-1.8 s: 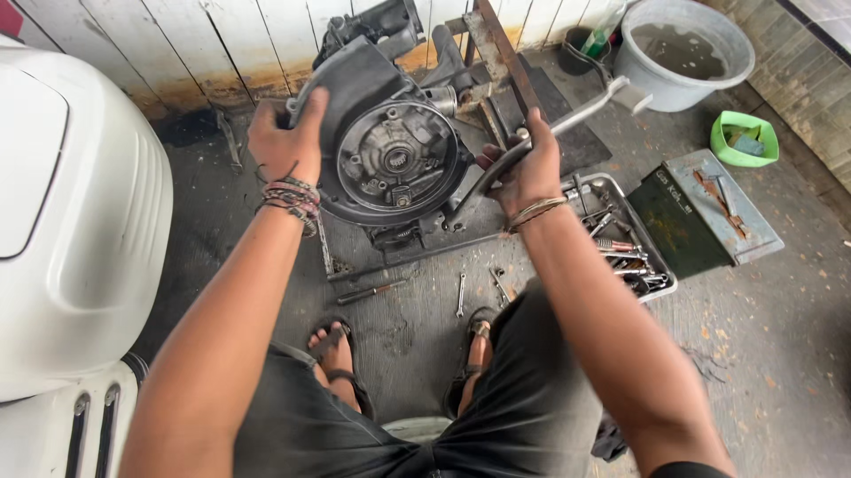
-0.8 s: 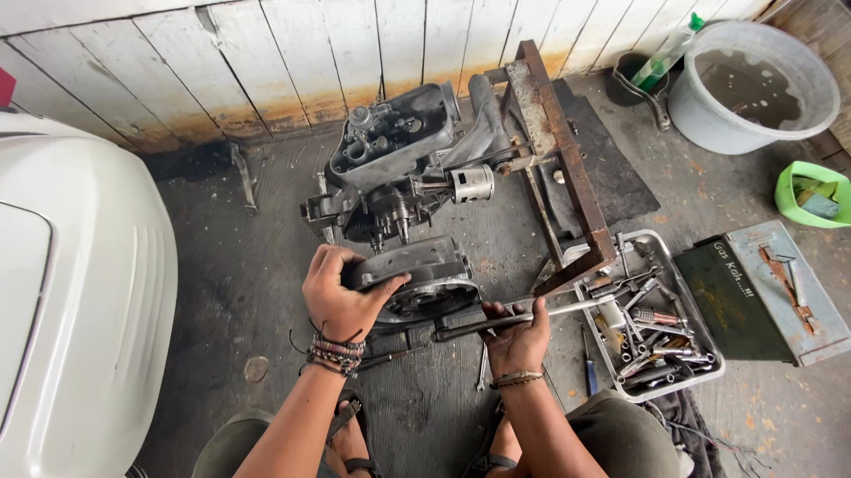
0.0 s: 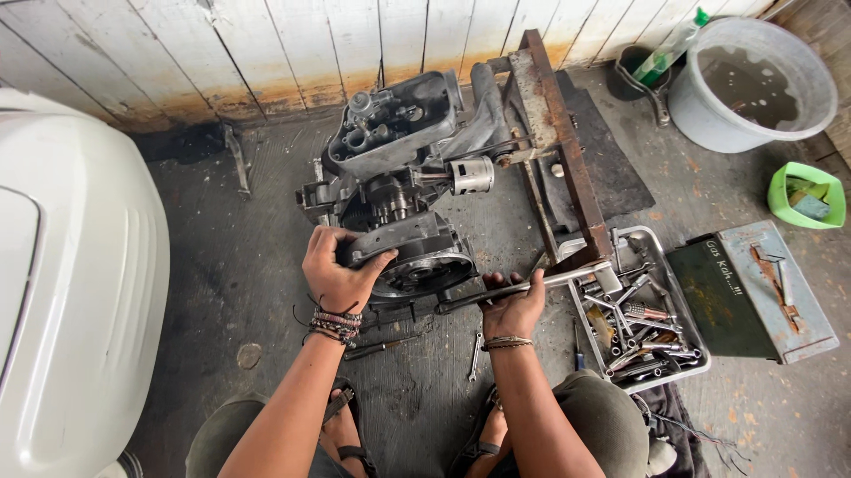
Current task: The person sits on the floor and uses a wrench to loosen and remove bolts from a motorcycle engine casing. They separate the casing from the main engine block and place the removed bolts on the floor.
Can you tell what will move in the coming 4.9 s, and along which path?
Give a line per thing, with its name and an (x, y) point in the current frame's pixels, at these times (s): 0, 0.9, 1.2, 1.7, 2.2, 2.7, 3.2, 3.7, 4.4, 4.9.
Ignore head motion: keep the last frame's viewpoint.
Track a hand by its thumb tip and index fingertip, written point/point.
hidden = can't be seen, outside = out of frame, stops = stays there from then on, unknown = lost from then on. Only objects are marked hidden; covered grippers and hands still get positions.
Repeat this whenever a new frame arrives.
engine casing half with kickstart lever: (412, 259) (414, 266) (419, 262) (419, 258) (420, 249) (414, 243) stops
left hand: (396, 245)/(358, 243) (383, 250)/(350, 250) (393, 245)/(358, 242) (393, 242)/(355, 240) (394, 232)/(358, 231) (389, 228)/(353, 224) stops

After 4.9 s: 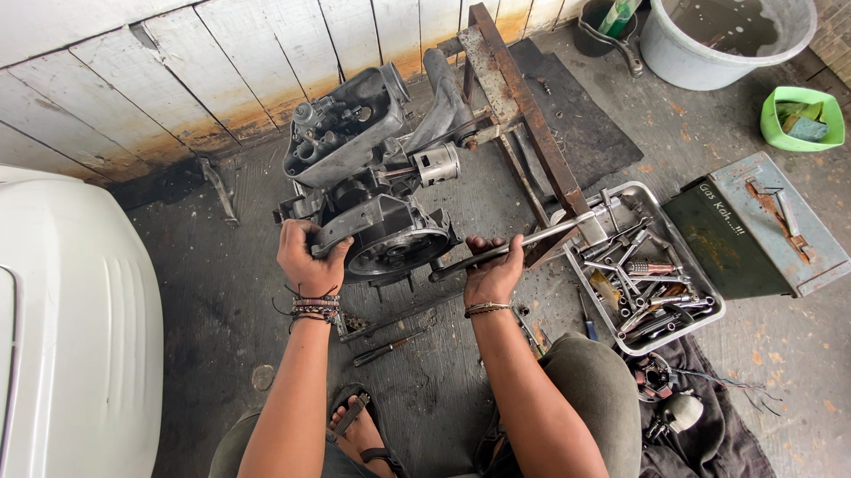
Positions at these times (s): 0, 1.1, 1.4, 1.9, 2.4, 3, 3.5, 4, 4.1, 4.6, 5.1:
engine casing half with kickstart lever: (391, 240) (389, 243) (396, 264) (403, 343) (399, 368) (399, 368) (399, 357) (399, 358) (400, 356) stops
left hand: (354, 238)/(318, 237) (347, 239)/(317, 237) (334, 241)/(316, 255) (327, 312)/(313, 324) (331, 349)/(335, 380) (333, 352)/(328, 379) (338, 352)/(341, 377) (345, 354)/(333, 372) (353, 349)/(333, 365) (446, 323)/(433, 321) (465, 343)/(446, 342)
right hand: (519, 237)/(497, 242) (526, 239)/(501, 245) (524, 237)/(506, 249) (484, 292)/(477, 293) (435, 298)/(442, 306) (429, 301)/(435, 311) (423, 286)/(436, 285) (412, 291)/(419, 291) (412, 291)/(416, 289) (463, 340)/(465, 340) (466, 344)/(466, 344)

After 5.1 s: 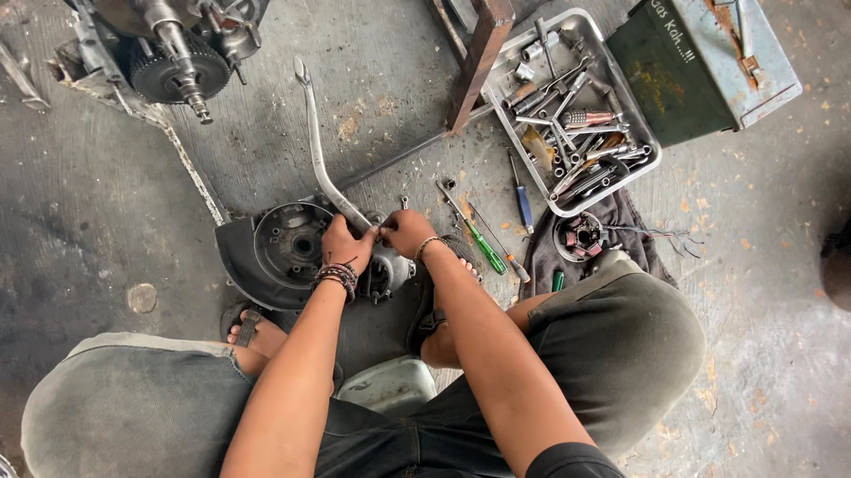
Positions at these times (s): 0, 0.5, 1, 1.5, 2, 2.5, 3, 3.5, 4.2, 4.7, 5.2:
silver wrench: hidden hidden hidden hidden hidden (602, 156) (583, 151) (561, 178) (414, 197) (361, 224) (400, 205)
left hand: (375, 229)/(354, 230) (384, 228)/(361, 225) (384, 234)/(365, 227) (434, 224)/(435, 217) (505, 216)/(501, 203) (520, 200)/(514, 190) (529, 192)/(523, 185) (519, 194)/(512, 186) (398, 166)/(398, 158) (336, 243)/(334, 252) (352, 198)/(358, 222)
right hand: (381, 230)/(382, 231) (387, 232)/(388, 232) (392, 233)/(392, 231) (431, 224)/(431, 223) (548, 208)/(555, 210) (564, 169)/(573, 168) (563, 163)/(572, 175) (547, 197)/(538, 202) (437, 225)/(434, 218) (394, 198)/(383, 193) (385, 217)/(406, 224)

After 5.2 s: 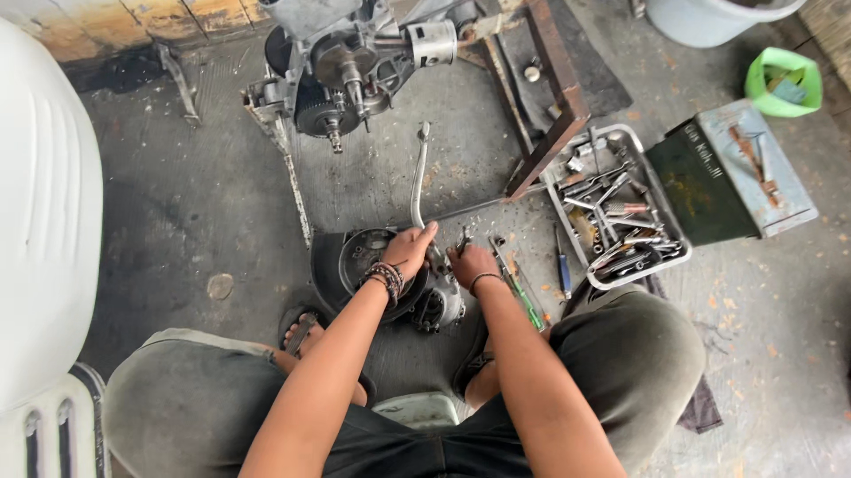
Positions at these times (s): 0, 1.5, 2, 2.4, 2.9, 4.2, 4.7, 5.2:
silver wrench: (463, 244) (436, 222) hidden hidden hidden hidden hidden hidden
left hand: (434, 226)/(430, 249) (436, 270)/(426, 266) (446, 282)/(419, 225) (431, 274)/(442, 224) (428, 244)/(441, 226) (445, 266)/(437, 239) (449, 281)/(436, 244) (448, 281)/(436, 240)
right hand: (449, 252)/(463, 264) (437, 242)/(442, 246) (413, 188)/(418, 206) (424, 195)/(433, 202) (426, 192)/(428, 205) (426, 195)/(426, 209) (427, 200)/(425, 211) (433, 206)/(434, 223)

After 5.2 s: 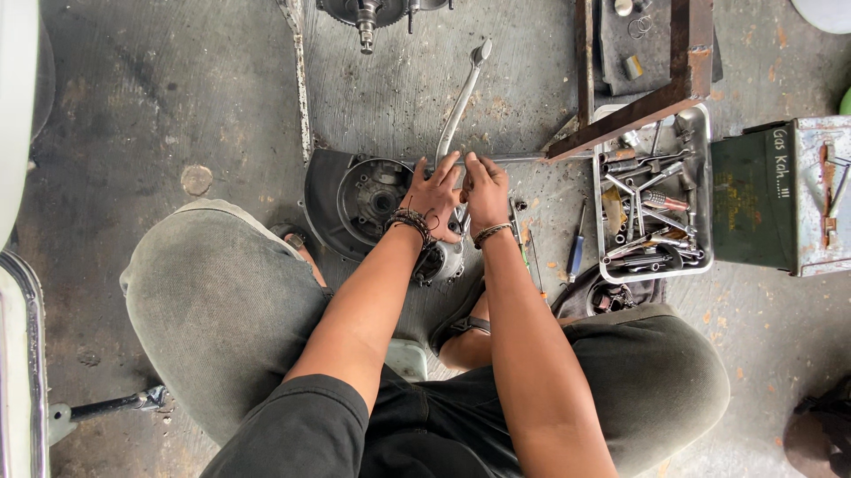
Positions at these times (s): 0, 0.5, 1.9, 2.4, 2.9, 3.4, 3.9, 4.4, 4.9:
silver wrench: hidden (466, 222) (472, 243) (481, 252) (478, 270) (485, 272) (488, 261) (489, 273) (487, 272)
left hand: (460, 241)/(459, 192) (462, 245)/(455, 195) (448, 221)/(457, 169) (449, 220)/(458, 169) (450, 221)/(459, 169) (448, 223)/(457, 171) (448, 220)/(456, 169) (449, 221)/(457, 169) (447, 233)/(459, 168)
right hand: (470, 154)/(465, 177) (479, 165)/(478, 210) (462, 241)/(469, 251) (459, 235)/(465, 228) (463, 244)/(465, 228) (469, 245)/(470, 227) (453, 238)/(460, 235) (469, 247)/(468, 231) (468, 247)/(468, 230)

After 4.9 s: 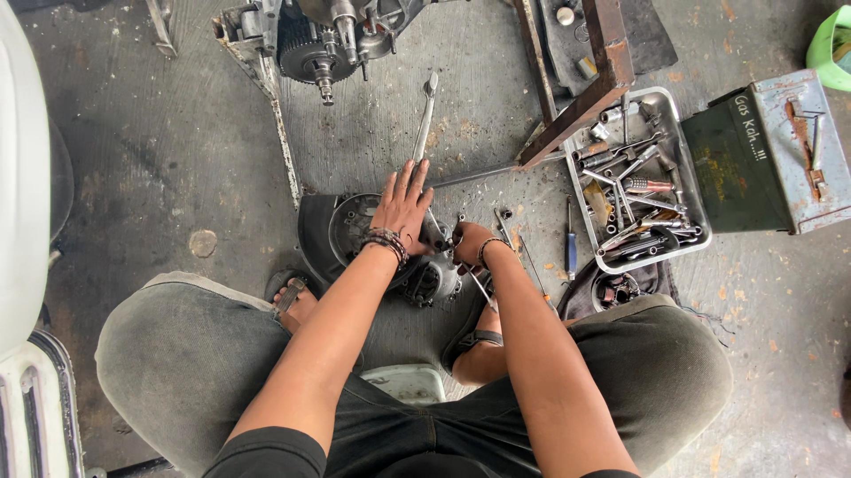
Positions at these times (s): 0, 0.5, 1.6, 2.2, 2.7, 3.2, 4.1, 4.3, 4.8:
silver wrench: (476, 281) (475, 269) (475, 272) (476, 279) (480, 257) (466, 254) (471, 254) (466, 251) (478, 280)
right hand: (453, 261)/(451, 245) (455, 244)/(456, 242) (452, 250)/(453, 242) (455, 254)/(450, 243) (458, 239)/(456, 234) (444, 254)/(453, 252) (444, 256)/(452, 255) (446, 251)/(455, 250) (456, 263)/(455, 262)

